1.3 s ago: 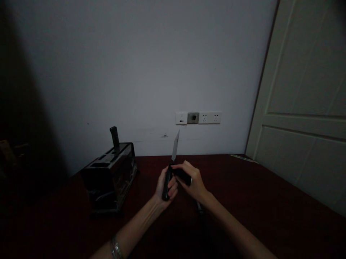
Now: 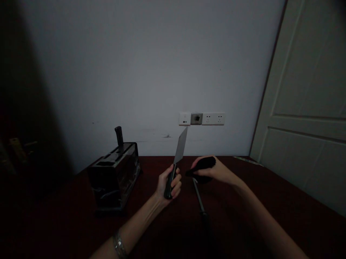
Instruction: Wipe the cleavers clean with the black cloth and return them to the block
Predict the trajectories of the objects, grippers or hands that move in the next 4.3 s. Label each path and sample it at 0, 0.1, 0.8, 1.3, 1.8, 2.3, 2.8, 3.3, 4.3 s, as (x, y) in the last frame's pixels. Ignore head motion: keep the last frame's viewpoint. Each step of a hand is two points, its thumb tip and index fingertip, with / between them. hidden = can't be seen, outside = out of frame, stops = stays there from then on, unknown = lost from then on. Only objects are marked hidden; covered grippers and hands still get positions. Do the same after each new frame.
black cloth: (203, 168) (203, 165) (189, 175) (189, 174) (192, 172) (187, 171) (189, 175) (190, 175) (195, 172)
left hand: (172, 165)/(178, 173) (171, 164)/(177, 172) (178, 176)/(180, 178) (179, 176)/(183, 181) (184, 178)/(183, 182) (186, 178)/(182, 182) (187, 180)/(183, 182) (186, 178)/(182, 184) (188, 179)/(186, 186)
right hand: (193, 172)/(190, 169) (195, 168)/(193, 165) (182, 168)/(179, 166) (181, 170)/(182, 171) (184, 167)/(186, 170) (189, 173)/(180, 166) (187, 176)/(180, 169) (187, 175)/(182, 168) (190, 170)/(186, 167)

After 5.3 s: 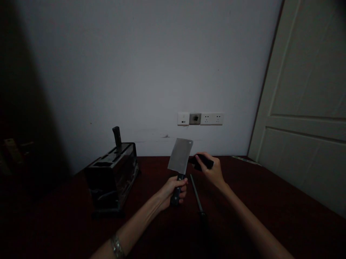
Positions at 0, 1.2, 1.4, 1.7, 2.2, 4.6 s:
black cloth: (202, 162) (188, 176) (189, 174) (201, 161) (177, 199) (180, 229)
left hand: (188, 180)/(186, 183) (181, 189)/(179, 186) (182, 190)/(180, 185) (183, 185)/(178, 182) (183, 175)/(174, 180) unknown
right hand: (197, 157)/(195, 157) (183, 176)/(179, 172) (184, 172)/(180, 170) (201, 154)/(201, 155) (178, 206)/(171, 194) (150, 167)/(161, 169)

